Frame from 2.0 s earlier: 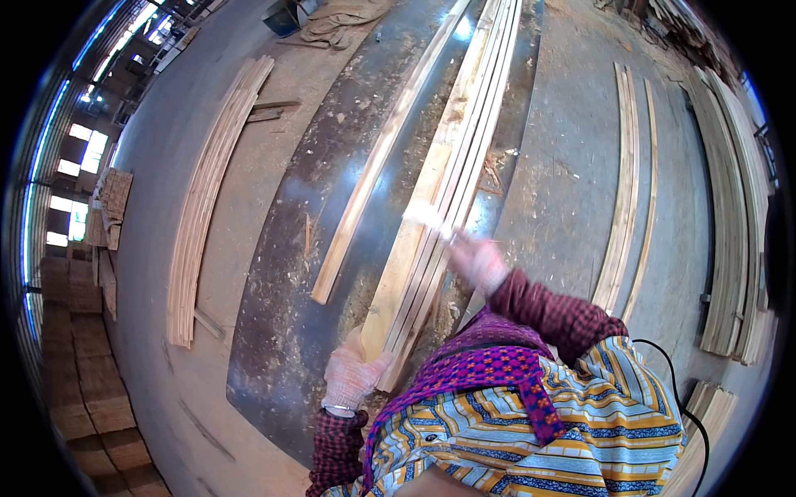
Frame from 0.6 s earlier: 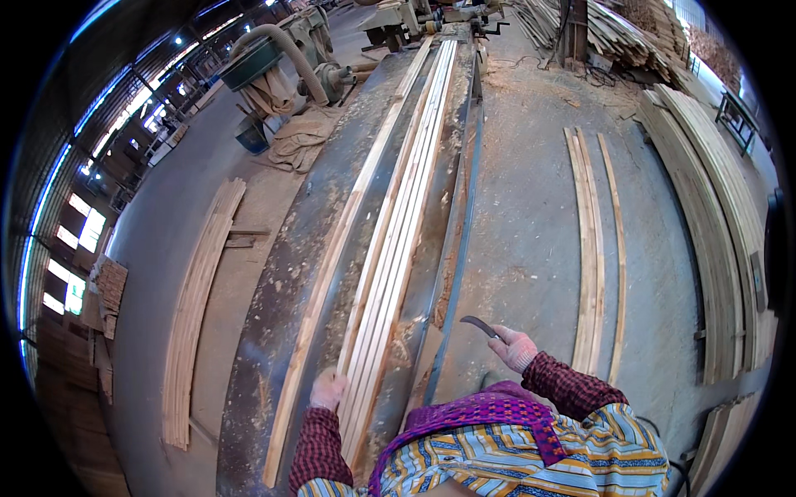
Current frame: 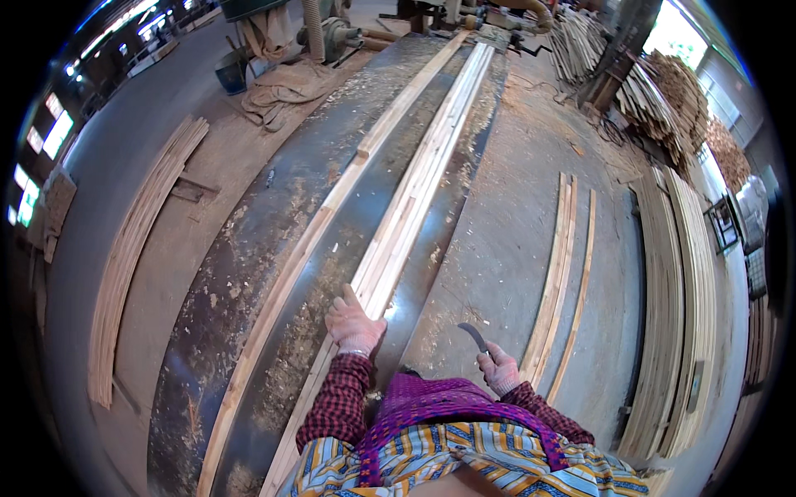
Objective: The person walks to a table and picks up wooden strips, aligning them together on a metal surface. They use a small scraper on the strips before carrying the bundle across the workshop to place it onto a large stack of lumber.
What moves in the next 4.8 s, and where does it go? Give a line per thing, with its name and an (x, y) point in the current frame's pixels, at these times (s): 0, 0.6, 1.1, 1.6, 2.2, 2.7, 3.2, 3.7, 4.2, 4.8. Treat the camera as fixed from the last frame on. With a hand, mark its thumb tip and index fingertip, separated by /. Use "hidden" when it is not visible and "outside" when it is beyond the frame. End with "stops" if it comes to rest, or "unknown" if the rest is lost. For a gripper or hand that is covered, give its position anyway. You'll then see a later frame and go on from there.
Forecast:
curved scraper knife with wooden handle: (476, 339) (298, 181) (300, 174) stops
bundle of wooden strips: (396, 242) (357, 279) (372, 293) (377, 285) (404, 218) (400, 224) (361, 316) (382, 271) (408, 197) (432, 195)
long wooden strip: hidden hidden hidden (323, 317) (391, 203) (352, 266) (312, 337) (363, 262) hidden hidden
left hand: (382, 322)/(340, 285) (382, 311)/(344, 287) (393, 318)/(347, 289) (395, 297)/(357, 284) (390, 313)/(348, 298) (395, 293)/(356, 275) (397, 293)/(353, 275) (396, 289)/(349, 268) (393, 302)/(347, 277) (397, 312)/(354, 314)
right hand: (478, 356)/(481, 345) (313, 184)/(306, 177) (390, 229)/(378, 229) (378, 235)/(354, 229) (368, 254)/(369, 250) (353, 217)/(349, 216) (367, 239)/(355, 232) (401, 194)/(388, 190) (436, 209)/(387, 203) (431, 210)/(413, 199)

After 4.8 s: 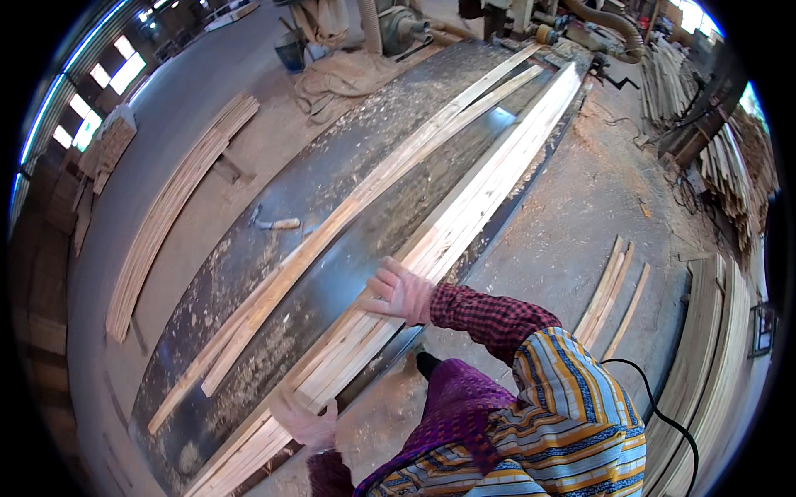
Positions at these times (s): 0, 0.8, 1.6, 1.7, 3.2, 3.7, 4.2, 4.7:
bundle of wooden strips: (373, 317) (416, 253) (324, 404) (347, 398) outside hidden hidden hidden
left hand: (325, 401)/(279, 394) (297, 393)/(315, 389) (334, 410)/(334, 396) (338, 413)/(336, 397) outside unknown
right hand: (391, 314)/(365, 303) (393, 237)/(388, 230) (408, 292)/(386, 287) (424, 293)/(404, 292) outside outside unknown

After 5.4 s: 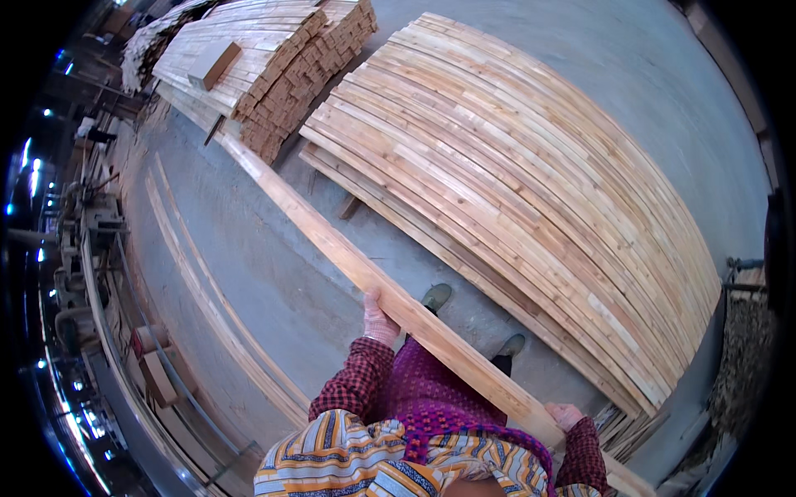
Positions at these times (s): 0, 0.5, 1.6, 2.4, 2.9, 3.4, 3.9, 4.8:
bundle of wooden strips: (435, 338) (500, 304) (459, 268) (337, 217) (337, 217) hidden hidden hidden
left hand: (372, 288)/(386, 283) (441, 291)/(445, 286) (445, 275)/(441, 279) (347, 388)/(357, 387) (274, 360)/(279, 361) (206, 344)/(210, 342) (137, 339)/(140, 338) (125, 362)/(127, 366)
right hand: (548, 405)/(549, 412) (555, 369)/(559, 375) (530, 361)/(532, 352) (377, 244)/(389, 240) (290, 240)/(298, 230) (193, 247)/(200, 240) (173, 273)/(179, 265) (107, 328)/(110, 326)

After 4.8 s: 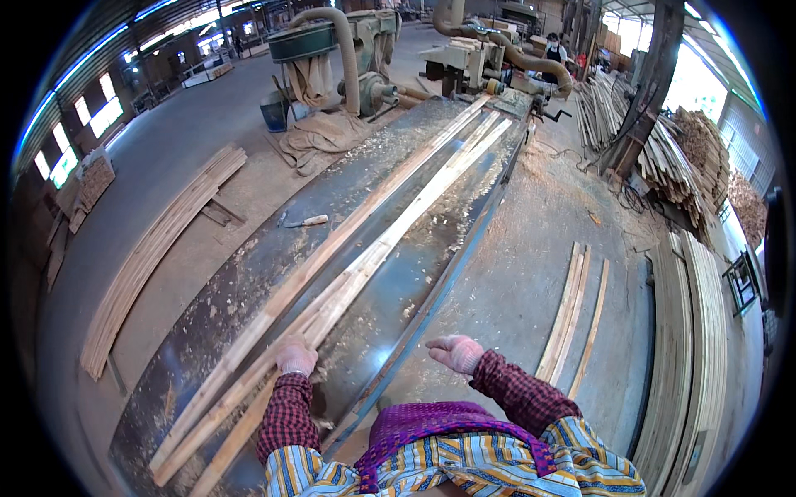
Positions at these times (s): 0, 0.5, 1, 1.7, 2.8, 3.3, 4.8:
long wooden strip: (338, 288) (338, 288) (333, 313) (376, 306) (396, 278) (393, 297) (320, 347)
long wooden strip: (342, 302) (377, 283) (360, 320) (394, 283) (410, 254) (407, 257) (330, 321)
left hand: (311, 351)/(300, 346) (319, 387)/(305, 379) (350, 363)/(338, 362) (348, 369)/(332, 356) (351, 362)/(334, 353) (339, 366)/(318, 359) (359, 304)/(334, 289)
right hand: (431, 352)/(429, 346) (395, 280)/(392, 276) (394, 262)/(372, 245) (393, 275)/(388, 274) (411, 252)/(407, 251) (414, 266)/(407, 256) (405, 245)/(403, 242)

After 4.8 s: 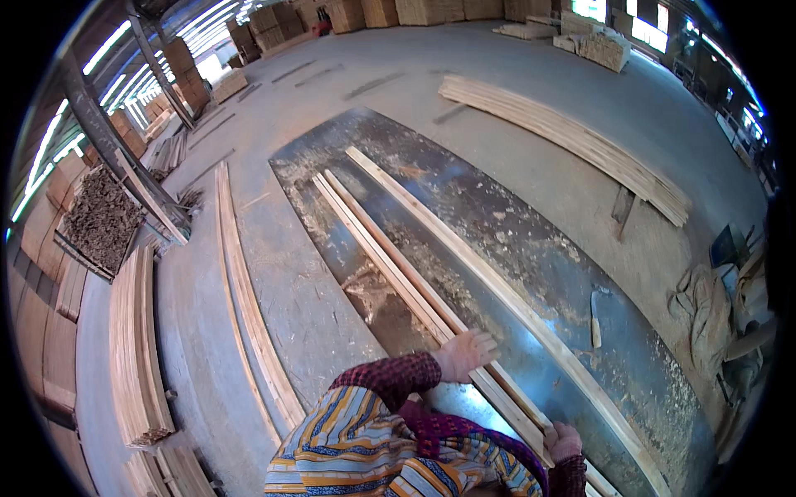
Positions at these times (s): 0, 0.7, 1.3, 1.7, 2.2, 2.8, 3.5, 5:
long wooden strip: (458, 326) (457, 357) (504, 405) (543, 434) (554, 435) (552, 442) (546, 451) (543, 444)
long wooden strip: (448, 342) (450, 364) (497, 412) (535, 441) (545, 442) (544, 450) (537, 458) (534, 451)
long wooden strip: (510, 298) (514, 313) (526, 401) (547, 421) (558, 422) (555, 430) (552, 444) (551, 437)
left hand: (481, 374)/(500, 349) (465, 388)/(476, 370) (455, 382)/(475, 360) (480, 393)/(512, 369) (471, 387)/(500, 355) (472, 349)/(480, 340) (477, 407)/(501, 375) (483, 394)/(503, 374)
right hand: (544, 430)/(551, 429) (551, 378)/(566, 361) (530, 415)/(539, 417) (546, 410)/(546, 415) (533, 436)/(559, 412) (523, 446)/(549, 419) (540, 451)/(562, 434) (563, 424)/(562, 430)

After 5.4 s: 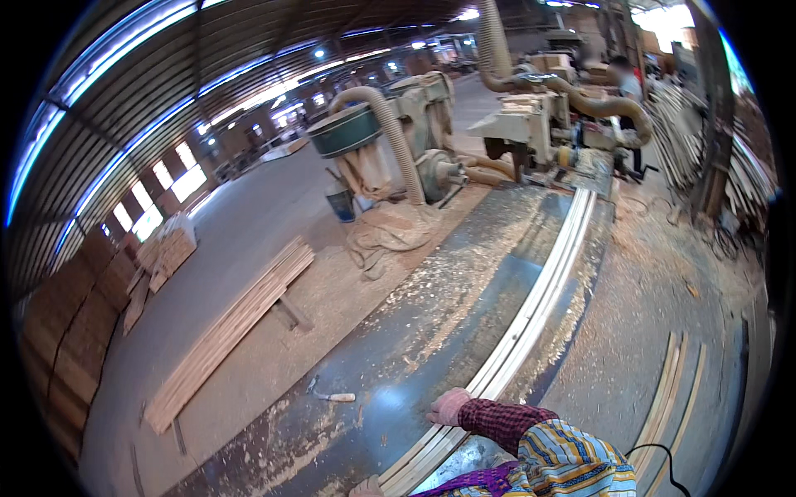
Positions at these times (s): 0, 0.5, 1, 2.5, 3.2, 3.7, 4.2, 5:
long wooden strip: (476, 391) (490, 382) (491, 382) (425, 456) (432, 457) (411, 474) (409, 488) (450, 440)
long wooden strip: (485, 396) (499, 388) (499, 387) (433, 463) (439, 464) (417, 480) (415, 493) (457, 446)
long wooden strip: (469, 386) (483, 376) (482, 376) (420, 450) (424, 450) (404, 468) (403, 480) (443, 434)
left hand: (378, 484)/(377, 480) (377, 478)/(378, 477) (379, 481)/(381, 482) (409, 494)/(381, 475) (410, 494)/(384, 476) (410, 492)/(387, 475) (418, 496)/(392, 478) outside/(380, 476)
right hand: (428, 417)/(440, 412) (429, 415)/(441, 410) (430, 415)/(442, 410) (440, 411)/(449, 408) (439, 408)/(450, 404) (377, 391)/(385, 383) (357, 385)/(355, 376) (442, 472)/(414, 450)

